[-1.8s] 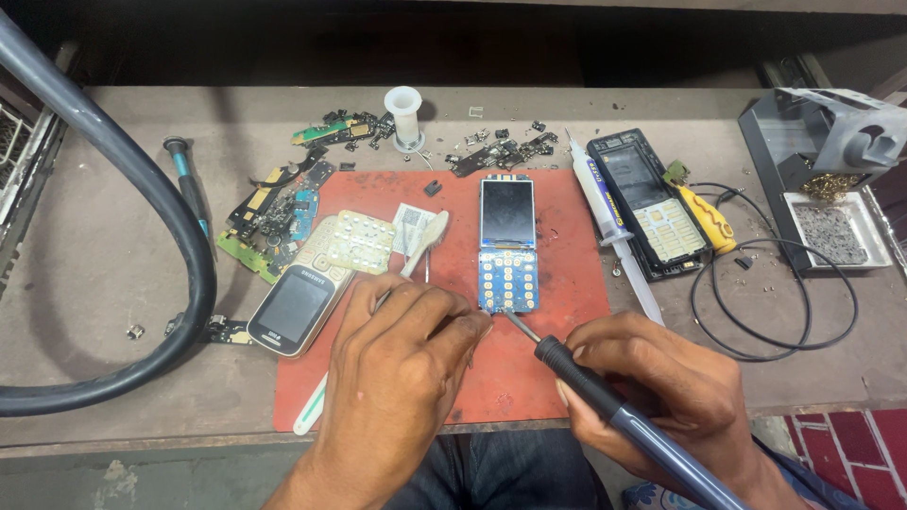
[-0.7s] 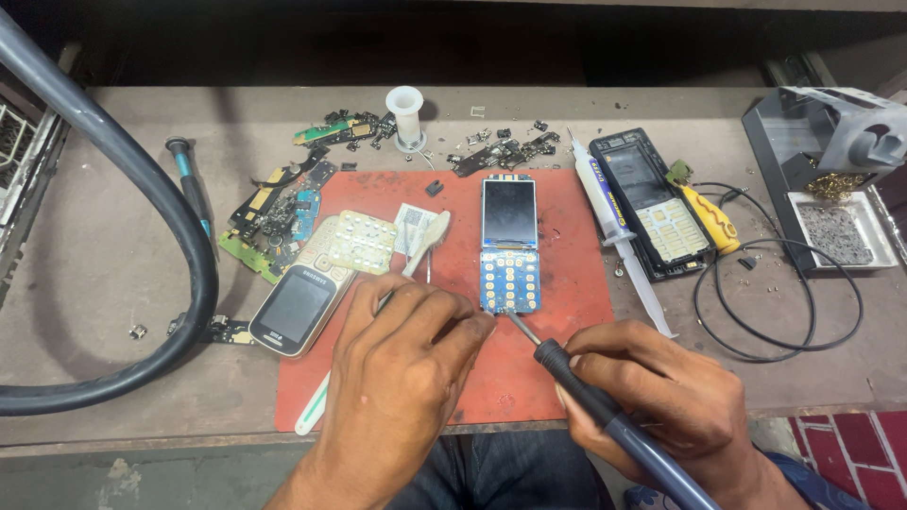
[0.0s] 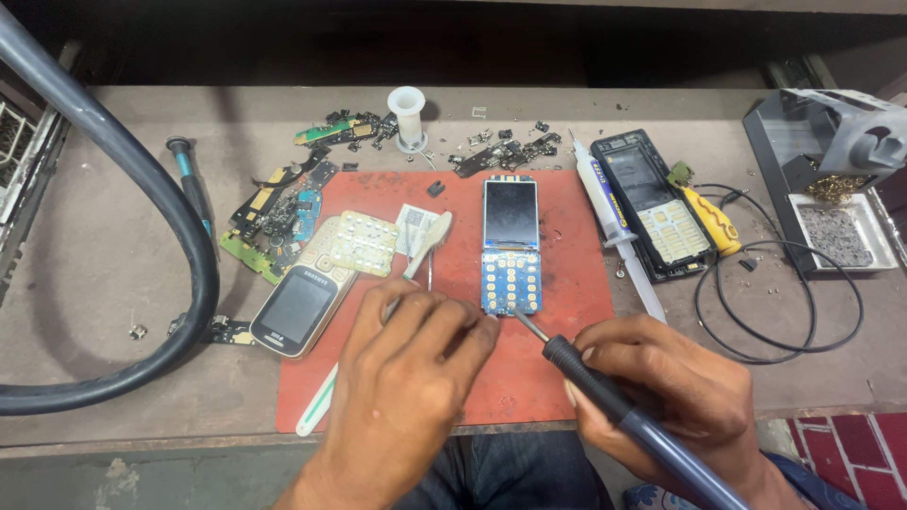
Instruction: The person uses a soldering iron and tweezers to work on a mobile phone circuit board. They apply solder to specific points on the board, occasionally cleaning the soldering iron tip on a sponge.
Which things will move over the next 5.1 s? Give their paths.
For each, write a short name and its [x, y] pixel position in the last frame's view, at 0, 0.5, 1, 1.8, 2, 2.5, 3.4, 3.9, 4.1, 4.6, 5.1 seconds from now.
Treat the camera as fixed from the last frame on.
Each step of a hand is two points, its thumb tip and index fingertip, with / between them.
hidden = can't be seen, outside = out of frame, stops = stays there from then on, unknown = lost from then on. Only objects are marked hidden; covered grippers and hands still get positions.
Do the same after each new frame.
blue soldering iron with black grip: [632, 419] [665, 395] [710, 349] [720, 353] [720, 352] [720, 354] [718, 353] [721, 354] [733, 352] stops
white and green toothbrush: [391, 303] [391, 303] [391, 303] [391, 303] [391, 303] [402, 251] [404, 249] [364, 318] stops
left hand: [471, 356]/[489, 317] [479, 362]/[490, 324] [468, 369]/[488, 324] [422, 310]/[412, 285] [438, 332]/[424, 307] [406, 325]/[391, 294] [404, 349]/[408, 323] [475, 335]/[464, 310] [500, 330]/[498, 307] [534, 326]/[525, 304] [532, 325]/[523, 303]
right hand: [579, 379]/[592, 360] [597, 375]/[609, 346] [669, 330]/[650, 313] [679, 332]/[660, 308] [674, 331]/[656, 308] [674, 332]/[655, 308] [668, 331]/[653, 310] [673, 331]/[655, 310] [693, 320]/[665, 304] [694, 322]/[662, 308] [691, 331]/[659, 310]

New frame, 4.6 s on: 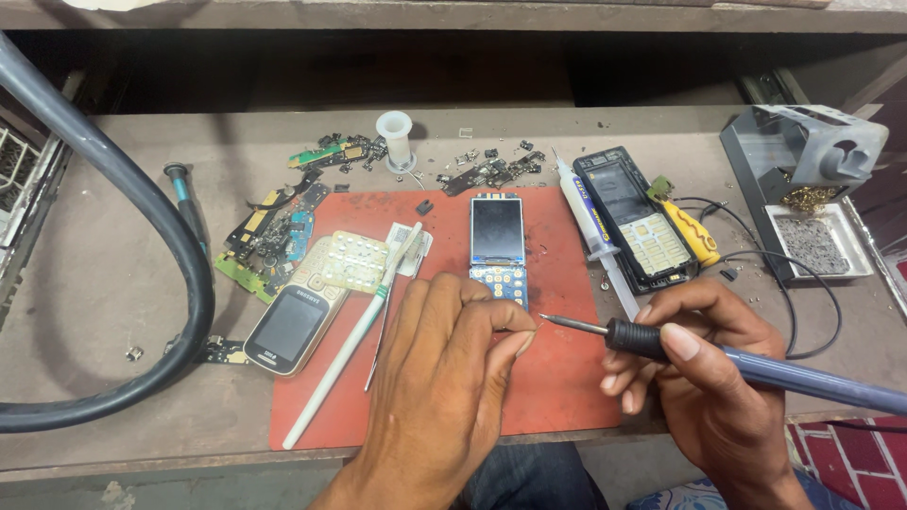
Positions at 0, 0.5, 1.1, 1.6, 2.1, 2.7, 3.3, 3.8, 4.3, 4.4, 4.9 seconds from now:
blue soldering iron with black grip: [720, 361] [716, 364] [716, 364] [716, 364] [713, 364] [710, 368] [701, 376] [698, 377] [689, 374] [687, 375] [634, 374]
left hand: [524, 338]/[513, 317] [521, 337]/[511, 316] [521, 330]/[512, 315] [516, 332]/[506, 317] [511, 330]/[502, 316] [454, 326]/[447, 315] [437, 330]/[427, 321] [476, 364]/[472, 341] [464, 373]/[476, 331] stops
right hand: [681, 331]/[650, 318] [677, 340]/[647, 320] [675, 338]/[646, 318] [675, 338]/[646, 318] [670, 337]/[643, 320] [656, 346]/[641, 321] [635, 354]/[625, 327] [632, 356]/[624, 328] [620, 353]/[604, 320] [624, 350]/[600, 315] [570, 370]/[548, 331]

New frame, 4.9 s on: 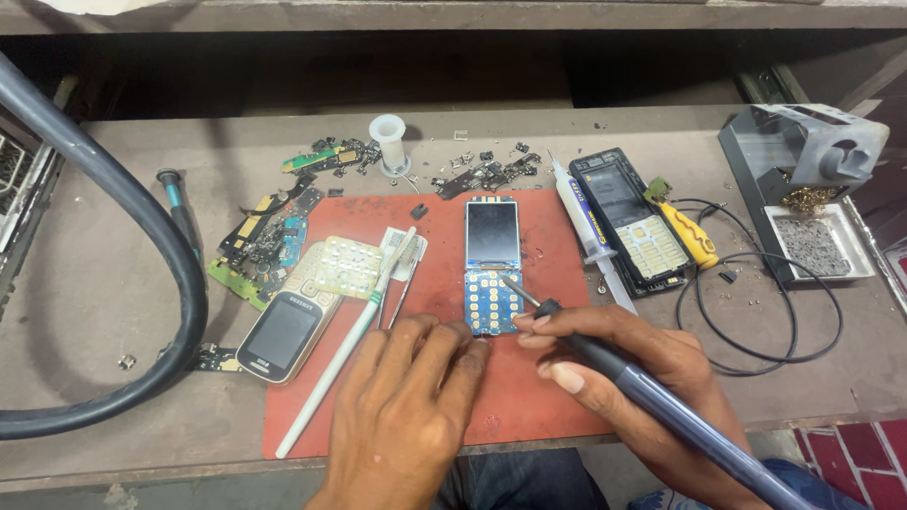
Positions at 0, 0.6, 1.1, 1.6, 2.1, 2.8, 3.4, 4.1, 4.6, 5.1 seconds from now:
blue soldering iron with black grip: [632, 378] [621, 374] [627, 368] [619, 374] [661, 374] [650, 387] stops
left hand: [466, 377]/[474, 336] [474, 375]/[482, 337] [491, 357]/[477, 339] [487, 354]/[478, 342] [492, 354]/[476, 341] [481, 365]/[483, 339] [486, 359]/[483, 344] stops
right hand: [568, 374]/[546, 335] [555, 373]/[533, 333] [562, 361]/[542, 325] [553, 375]/[534, 331] [599, 353]/[565, 326] [571, 376]/[556, 342] [594, 386]/[566, 353] stops

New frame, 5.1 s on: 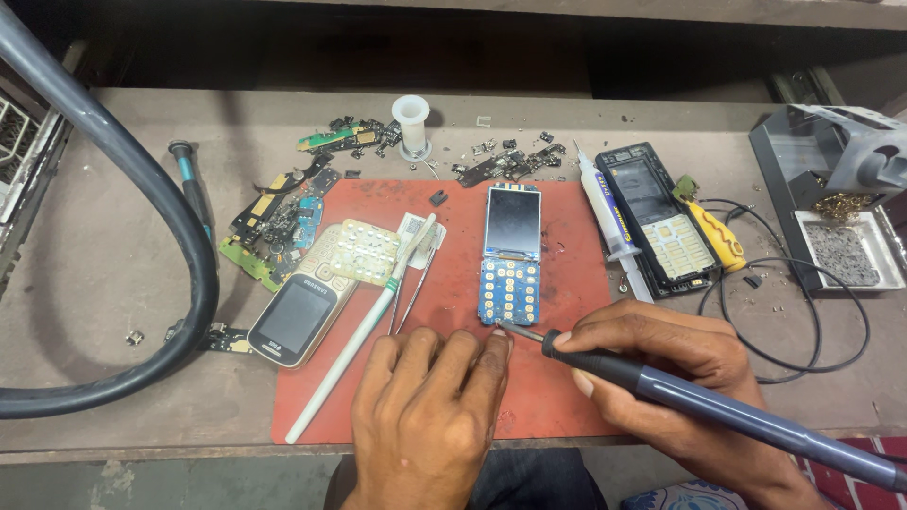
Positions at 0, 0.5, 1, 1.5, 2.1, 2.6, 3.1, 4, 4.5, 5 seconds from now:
blue soldering iron with black grip: [662, 388] [663, 388] [671, 387] [679, 383] [684, 371] [693, 371] [723, 354] [721, 349] [718, 357] [710, 360]
metal tweezers: [400, 313] [400, 313] [400, 313] [400, 313] [418, 324] [374, 280] [370, 337] [426, 403] stops
white and green toothbrush: [364, 327] [364, 327] [364, 327] [364, 327] [393, 261] [352, 327] stops
left hand: [498, 352]/[497, 334] [498, 351]/[496, 336] [500, 345]/[485, 344] [388, 361]/[420, 311] [379, 368]/[417, 328] [377, 296]/[372, 265] [408, 336]/[399, 311] [450, 396]/[437, 386] [452, 400]/[449, 386] [447, 400]/[451, 385]
right hand: [599, 386]/[573, 346] [589, 377]/[568, 344] [594, 375]/[576, 336] [596, 370]/[586, 330] [598, 359]/[590, 321] [610, 356]/[602, 316] [673, 331]/[639, 311] [677, 323]/[643, 312] [668, 331]/[637, 316] [643, 337]/[626, 319]

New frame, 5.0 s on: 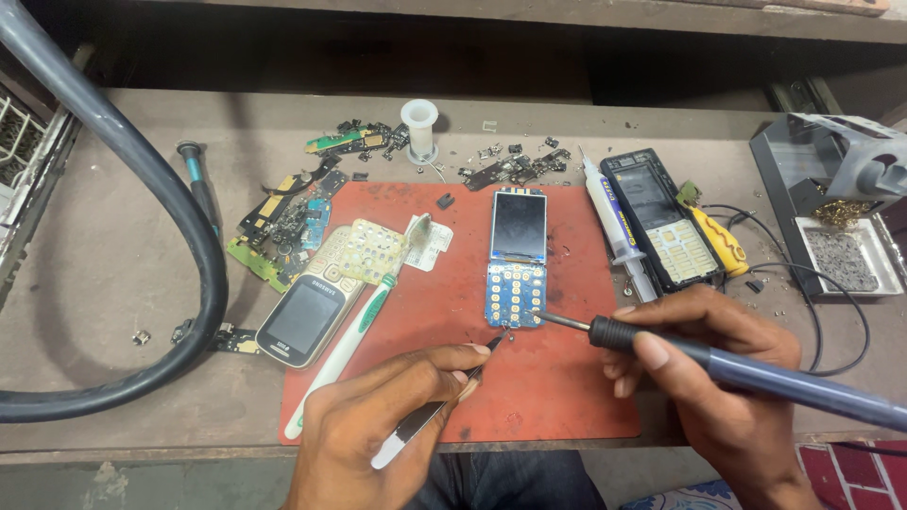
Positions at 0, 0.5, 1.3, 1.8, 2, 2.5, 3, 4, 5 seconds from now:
blue soldering iron with black grip: [711, 364] [706, 353] [705, 352] [699, 354] [694, 355] [695, 336] [690, 318] [676, 318] [675, 319]
right hand: [646, 341]/[628, 323] [623, 350]/[610, 313] [620, 341]/[610, 307] [617, 342]/[610, 311] [613, 344]/[612, 312] [626, 326]/[608, 299] [627, 325]/[621, 299] [607, 332]/[598, 310] [607, 337]/[598, 311]

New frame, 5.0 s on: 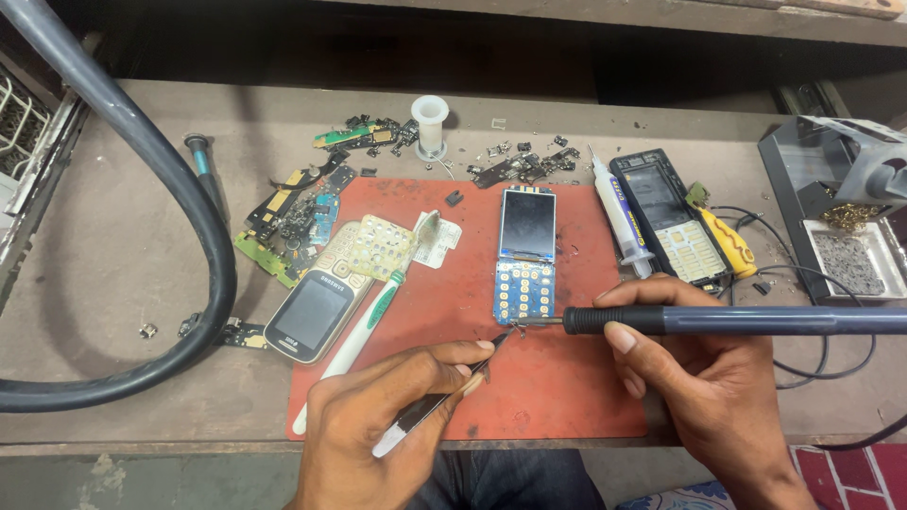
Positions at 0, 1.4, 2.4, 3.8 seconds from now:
blue soldering iron with black grip: [680, 320] [677, 354] stops
right hand: [612, 337]/[603, 311] [611, 365]/[599, 327] stops

